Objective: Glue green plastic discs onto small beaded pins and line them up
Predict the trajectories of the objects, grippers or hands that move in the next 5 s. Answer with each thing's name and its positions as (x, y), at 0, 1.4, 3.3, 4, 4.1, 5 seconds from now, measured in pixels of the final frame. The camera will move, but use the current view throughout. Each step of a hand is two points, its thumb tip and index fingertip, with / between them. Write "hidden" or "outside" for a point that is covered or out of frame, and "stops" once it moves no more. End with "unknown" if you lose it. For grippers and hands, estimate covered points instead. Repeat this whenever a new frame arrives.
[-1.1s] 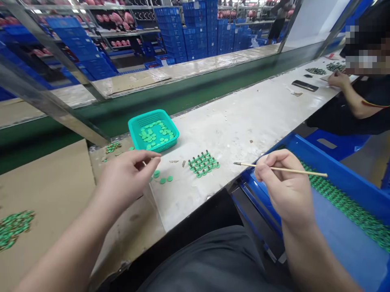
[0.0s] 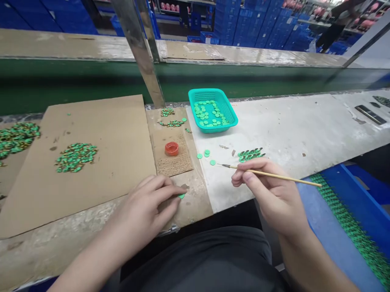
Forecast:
thin wooden-handled glue brush: (269, 174) (184, 127) (199, 187) (198, 185) (196, 181) (190, 124)
green plastic disc: (182, 196) (178, 191) hidden (186, 189) stops
left hand: (177, 197)/(184, 195) (170, 223)/(182, 199) unknown
right hand: (244, 168)/(239, 170) (162, 141)/(170, 151) (174, 185)/(175, 197) (173, 185)/(176, 195) (174, 183)/(176, 191) (167, 143)/(176, 152)

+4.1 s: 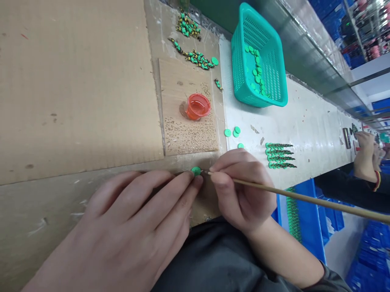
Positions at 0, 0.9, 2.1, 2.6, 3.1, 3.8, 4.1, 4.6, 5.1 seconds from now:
thin wooden-handled glue brush: (292, 195) (280, 73) (285, 179) (283, 180) (296, 173) (254, 263) (256, 221) (258, 220) (267, 223)
green plastic disc: (196, 171) (195, 172) (196, 170) (196, 170) (195, 170) (191, 188) stops
right hand: (218, 175)/(218, 188) (205, 91)/(216, 115) (204, 174)/(213, 188) (203, 173)/(210, 187) (223, 170)/(222, 177) (224, 217)/(212, 228) (233, 205)/(224, 210) (235, 208)/(224, 213) (251, 202)/(228, 206)

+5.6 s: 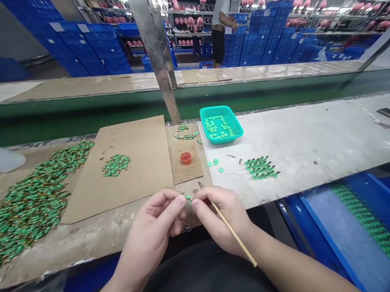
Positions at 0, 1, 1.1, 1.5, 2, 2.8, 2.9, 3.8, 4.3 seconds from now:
thin wooden-handled glue brush: (227, 224) (220, 190) (219, 180) (218, 179) (222, 189) (207, 174) (207, 173) (189, 189) (214, 178)
green and gold beaded pin: (188, 199) (187, 196) (189, 194) (195, 196) (199, 198) hidden hidden hidden hidden
left hand: (190, 197)/(181, 212) (187, 199)/(181, 201) (185, 197)/(183, 199) (188, 200)/(188, 201) (192, 204)/(194, 206) (191, 202)/(194, 201) (190, 201)/(193, 200) (188, 206)/(193, 207) (190, 201)/(190, 204)
right hand: (190, 203)/(192, 216) (216, 183)/(210, 181) (214, 183)/(219, 184) (207, 189)/(211, 197) (209, 195)/(209, 198) (189, 197)/(191, 200) (189, 195)/(192, 202) (186, 202)/(180, 206) (191, 199)/(199, 209)

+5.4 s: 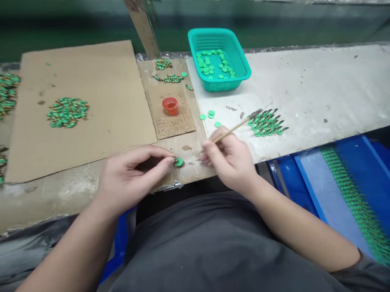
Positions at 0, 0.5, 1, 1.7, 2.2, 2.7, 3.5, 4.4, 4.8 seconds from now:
thin wooden-handled glue brush: (235, 129) (238, 149) (312, 153) outside outside (374, 141) (213, 82) (193, 78) (209, 115)
green plastic disc: (179, 163) (177, 175) (236, 142) (280, 132) (279, 137) stops
green and gold beaded pin: (175, 161) (170, 165) (235, 137) (265, 136) (282, 135) stops
green plastic disc: (211, 116) (211, 116) (211, 116) (211, 116) (198, 133) (183, 153) (173, 150) (179, 155) (182, 156)
left hand: (173, 158)/(172, 160) (181, 158)/(171, 165) (233, 137)/(222, 145) (279, 127)/(272, 133) (216, 109)/(202, 110) (176, 146)/(172, 154) (168, 167)/(177, 158) (165, 176)/(179, 168) (168, 183)/(182, 173)
right hand: (199, 141)/(205, 153) (212, 157)/(215, 169) (293, 164)/(302, 125) outside outside/(376, 129) (348, 117)/(297, 124) (182, 101)/(184, 105) (168, 96)/(170, 105) (180, 130)/(178, 133)

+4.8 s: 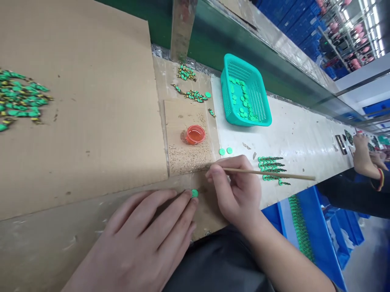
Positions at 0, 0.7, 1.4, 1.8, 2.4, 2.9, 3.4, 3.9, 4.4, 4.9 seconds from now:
thin wooden-handled glue brush: (261, 173) (251, 179) (262, 210) (261, 210) (285, 162) (236, 108) (237, 148) (271, 166) (258, 198) (256, 198)
left hand: (176, 235)/(192, 218) (179, 233)/(194, 213) (177, 234)/(200, 210) (178, 236)/(199, 211) (183, 237)/(197, 212) (182, 236)/(191, 218) (182, 233)/(192, 215) (186, 231)/(194, 211) (186, 235)/(198, 207) (187, 236)/(200, 205)
right hand: (211, 171)/(212, 178) (208, 174)/(208, 181) (204, 201)/(206, 208) (204, 199)/(205, 208) (226, 161)/(226, 169) (198, 122)/(204, 137) (199, 156)/(204, 172) (213, 171)/(214, 177) (203, 198)/(208, 207) (202, 198)/(207, 207)

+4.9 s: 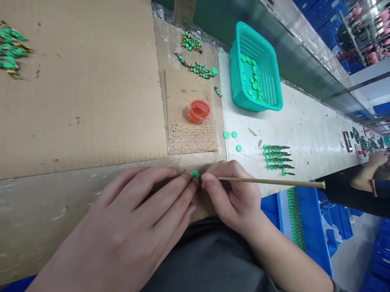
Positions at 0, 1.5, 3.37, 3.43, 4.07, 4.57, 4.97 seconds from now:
thin wooden-handled glue brush: (262, 181) (249, 215) (292, 182) (290, 182) (256, 164) (256, 172) (256, 162)
green plastic disc: (196, 174) (197, 178) (199, 182) (199, 182) (199, 182) (202, 183) (202, 182)
green and gold beaded pin: hidden hidden hidden (198, 180) (204, 181) stops
left hand: (184, 217)/(199, 187) (185, 203)/(202, 192) unknown
right hand: (203, 178)/(207, 188) (221, 184)/(214, 190) (279, 180)/(300, 178) (279, 179)/(304, 170) (246, 175)/(241, 187) (246, 181)/(238, 187) (229, 181)/(223, 192)

